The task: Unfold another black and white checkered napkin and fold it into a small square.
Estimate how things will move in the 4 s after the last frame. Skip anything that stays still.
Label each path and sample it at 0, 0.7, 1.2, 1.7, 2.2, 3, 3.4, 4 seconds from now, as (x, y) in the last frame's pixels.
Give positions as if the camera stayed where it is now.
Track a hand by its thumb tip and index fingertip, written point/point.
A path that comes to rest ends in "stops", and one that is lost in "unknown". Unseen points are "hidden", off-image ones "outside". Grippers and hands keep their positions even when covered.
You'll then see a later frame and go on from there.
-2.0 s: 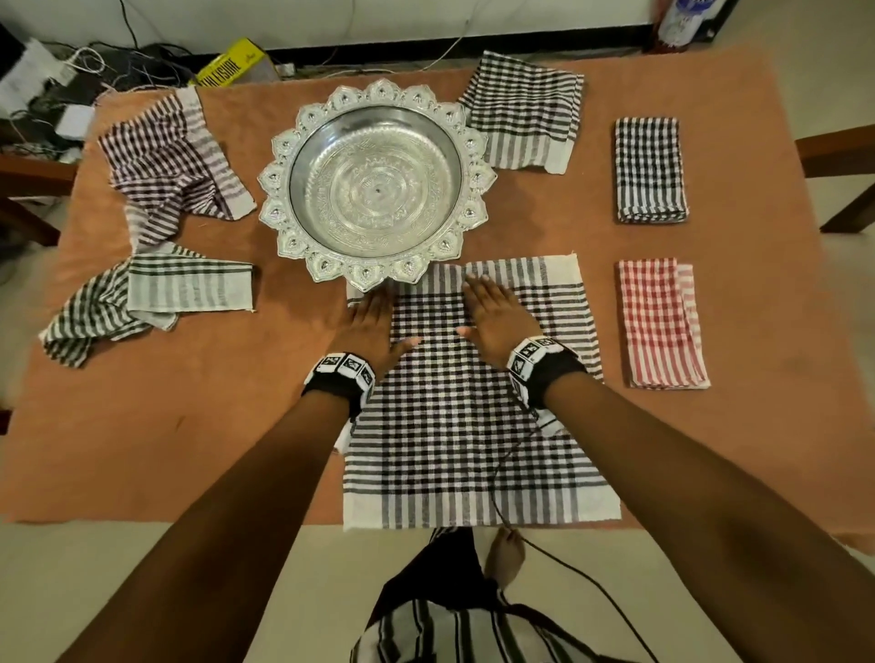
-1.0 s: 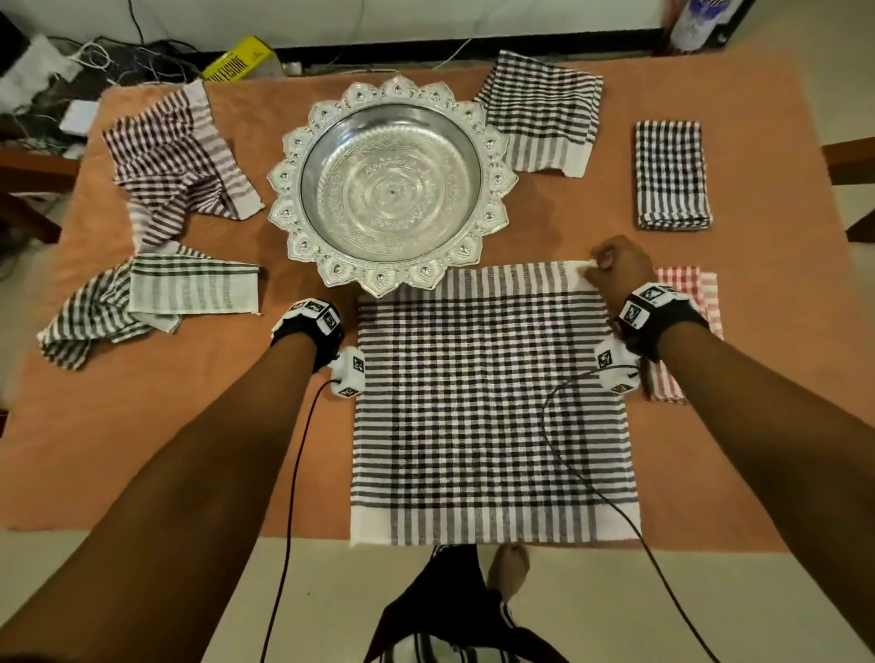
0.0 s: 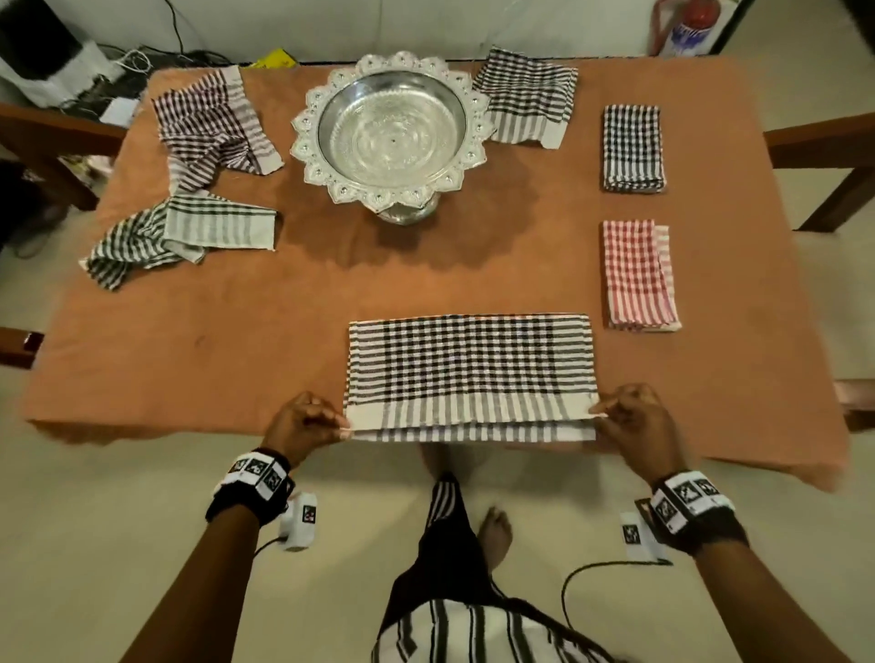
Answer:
black and white checkered napkin: (472, 372) (467, 381) (468, 378) (468, 378) (468, 378) (469, 379) (466, 381) (462, 339)
left hand: (342, 441)/(339, 426) (336, 458)/(342, 442) (455, 379)/(438, 350) (412, 384)/(378, 343) (445, 372)/(419, 331) (360, 325)/(355, 311) (347, 338)/(342, 333) (335, 318)/(334, 298)
right hand: (600, 423)/(595, 410) (593, 453)/(590, 435) (466, 377)/(473, 350) (517, 392)/(554, 347) (476, 365)/(492, 326) (572, 322)/(567, 316) (569, 331)/(574, 326) (545, 315)/(558, 301)

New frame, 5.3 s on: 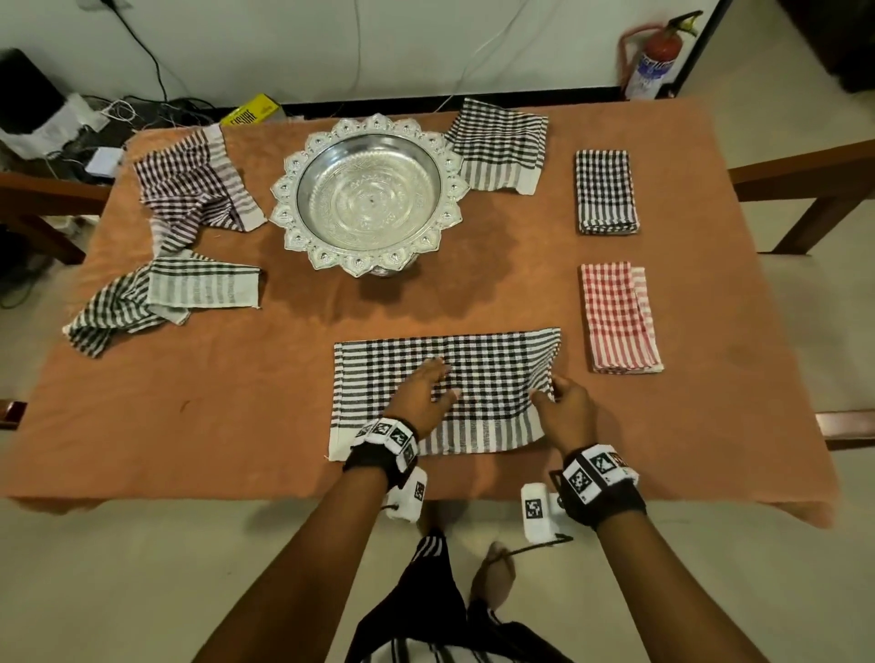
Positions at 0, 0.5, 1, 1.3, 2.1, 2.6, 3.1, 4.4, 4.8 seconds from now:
black and white checkered napkin: (451, 394) (407, 385) (383, 396) (381, 396) (379, 394) (379, 394) (379, 394) (378, 394) (381, 421)
left hand: (460, 390)/(445, 361) (417, 370)/(417, 381) (347, 387)/(354, 376) (342, 386)/(337, 368) (365, 414)/(349, 376) (353, 390)/(332, 347) (352, 378)/(336, 338) (339, 355)/(335, 346) (337, 458)/(334, 440)
right hand: (534, 391)/(534, 378) (440, 393)/(437, 375) (468, 409)/(470, 395) (462, 409)/(466, 394) (376, 417)/(410, 374) (383, 396)/(413, 351) (406, 385)/(434, 344) (439, 350)/(438, 344) (447, 446)/(441, 432)

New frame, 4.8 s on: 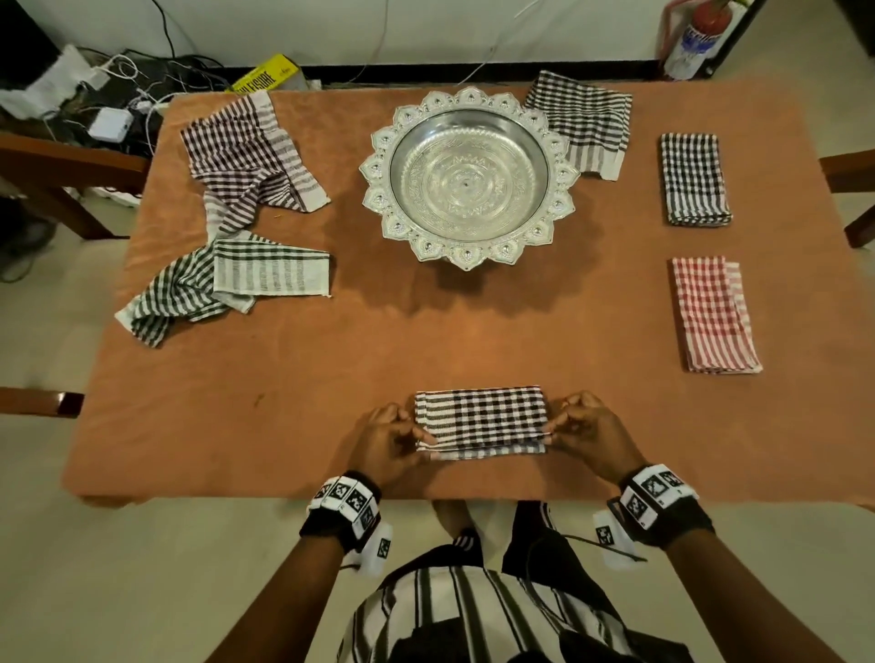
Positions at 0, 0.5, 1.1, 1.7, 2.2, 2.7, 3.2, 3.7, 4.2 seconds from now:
black and white checkered napkin: (481, 421) (479, 425) (477, 424) (477, 424) (477, 424) (474, 425) (470, 413) (535, 388) (552, 363)
left hand: (437, 459)/(432, 440) (433, 463)/(430, 451) (459, 418)/(451, 383) (453, 425)/(433, 384) (401, 408)/(397, 421) (397, 406)/(401, 423) (389, 386)/(435, 402) (492, 385)/(486, 371) (521, 369)/(491, 347)
right hand: (548, 446)/(546, 434) (546, 457)/(541, 446) (472, 421)/(472, 383) (480, 429)/(513, 380) (534, 414)/(550, 430) (509, 421)/(515, 414) (480, 405)/(470, 381) (605, 384)/(575, 356) (604, 349)/(589, 335)

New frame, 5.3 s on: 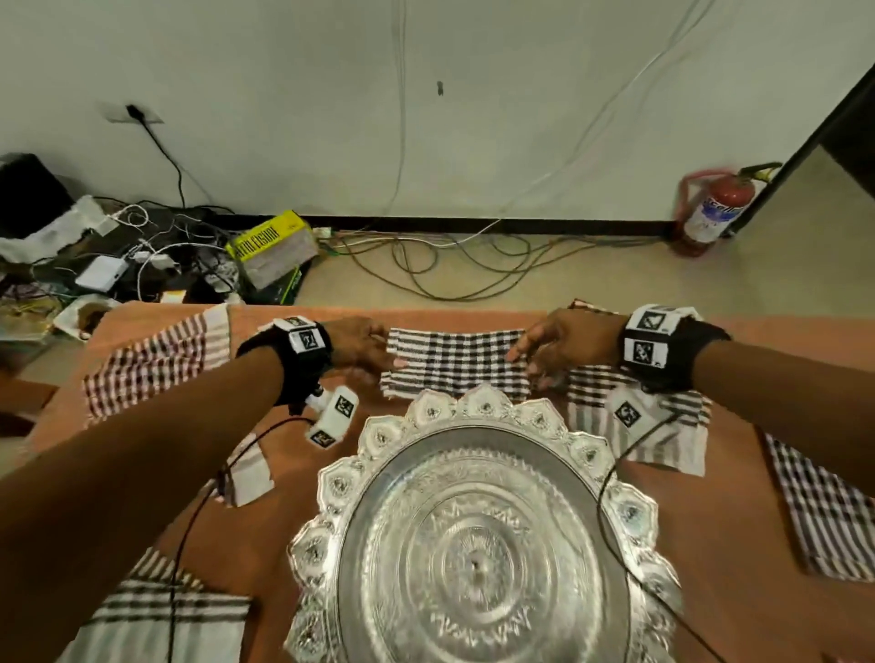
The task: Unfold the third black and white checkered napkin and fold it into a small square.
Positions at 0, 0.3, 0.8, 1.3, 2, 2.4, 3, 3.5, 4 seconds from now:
black and white checkered napkin: (455, 364) (452, 373) (456, 382) (456, 382) hidden hidden hidden hidden hidden
dark and white checkered napkin: (637, 392) (637, 392) (631, 373) outside hidden hidden hidden hidden hidden
left hand: (413, 373)/(410, 360) (398, 386)/(401, 364) (320, 388)/(310, 395) outside unknown
right hand: (531, 368)/(513, 362) (535, 380)/(512, 365) (582, 400)/(601, 377) outside unknown

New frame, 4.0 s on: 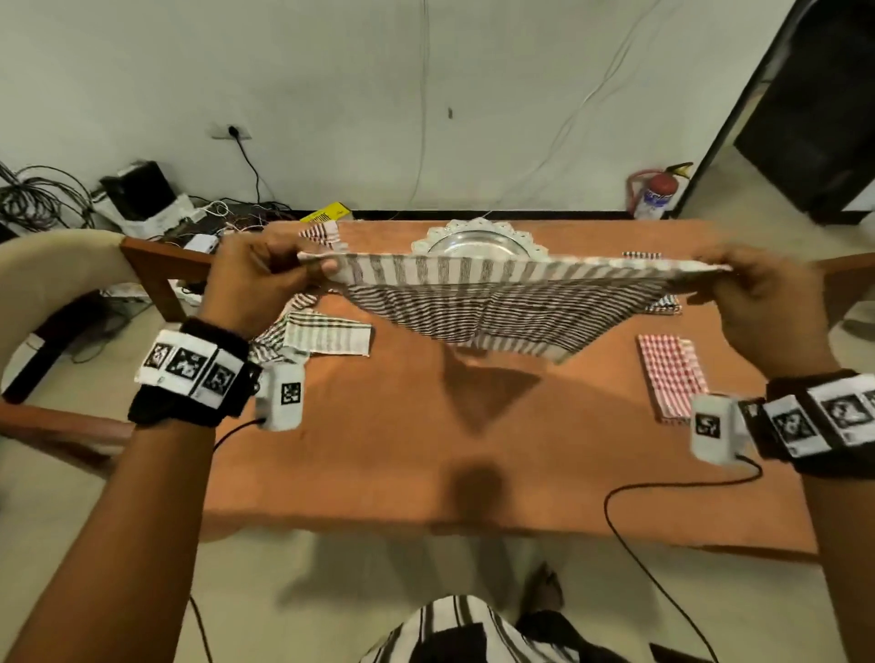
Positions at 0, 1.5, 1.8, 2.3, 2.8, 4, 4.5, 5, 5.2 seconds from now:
dark and white checkered napkin: (503, 301) (491, 430) (489, 427) stops
left hand: (337, 266)/(337, 254) (411, 358)/(400, 357) (415, 353)/(401, 356) (412, 333)/(402, 338) (384, 452)/(386, 453) (459, 475)/(450, 450) (446, 484)/(413, 445) (472, 427)/(457, 398) (467, 428)/(453, 396)
right hand: (710, 276)/(687, 254) (559, 353)/(570, 369) (550, 350)/(561, 356) (556, 337)/(569, 325) (578, 453)/(588, 460) (486, 464)/(497, 438) (541, 479)/(571, 445) (490, 416)/(499, 386) (491, 421)/(507, 392)

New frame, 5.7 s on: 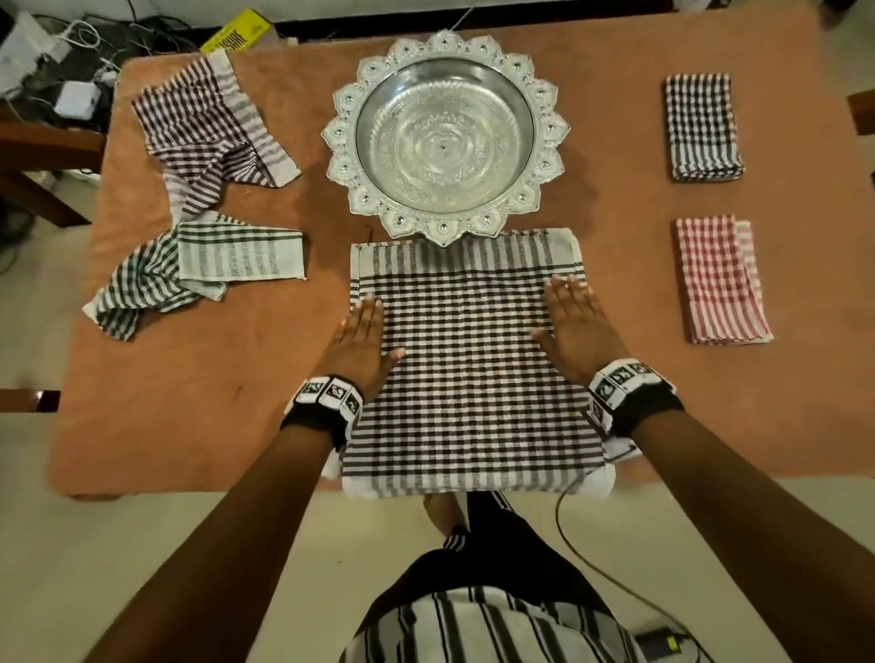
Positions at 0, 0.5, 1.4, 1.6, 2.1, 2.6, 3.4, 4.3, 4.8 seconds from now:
dark and white checkered napkin: (472, 360) (472, 360) (474, 357) (473, 357) (475, 376) (478, 420) stops
left hand: (401, 347)/(377, 306) (385, 315)/(366, 271) (370, 249)/(349, 252) (345, 240)/(331, 243) (335, 290)/(321, 280) (347, 485)/(344, 471) (351, 518)/(359, 503) (433, 442)/(391, 391) (438, 435)/(389, 382)
right hand: (534, 325)/(553, 284) (541, 294)/(564, 250) (559, 240)/(566, 231) (566, 238)/(575, 224) (595, 273)/(596, 262) (615, 462)/(608, 456) (625, 496)/(612, 487) (523, 442)/(563, 389) (514, 427)/(546, 376)

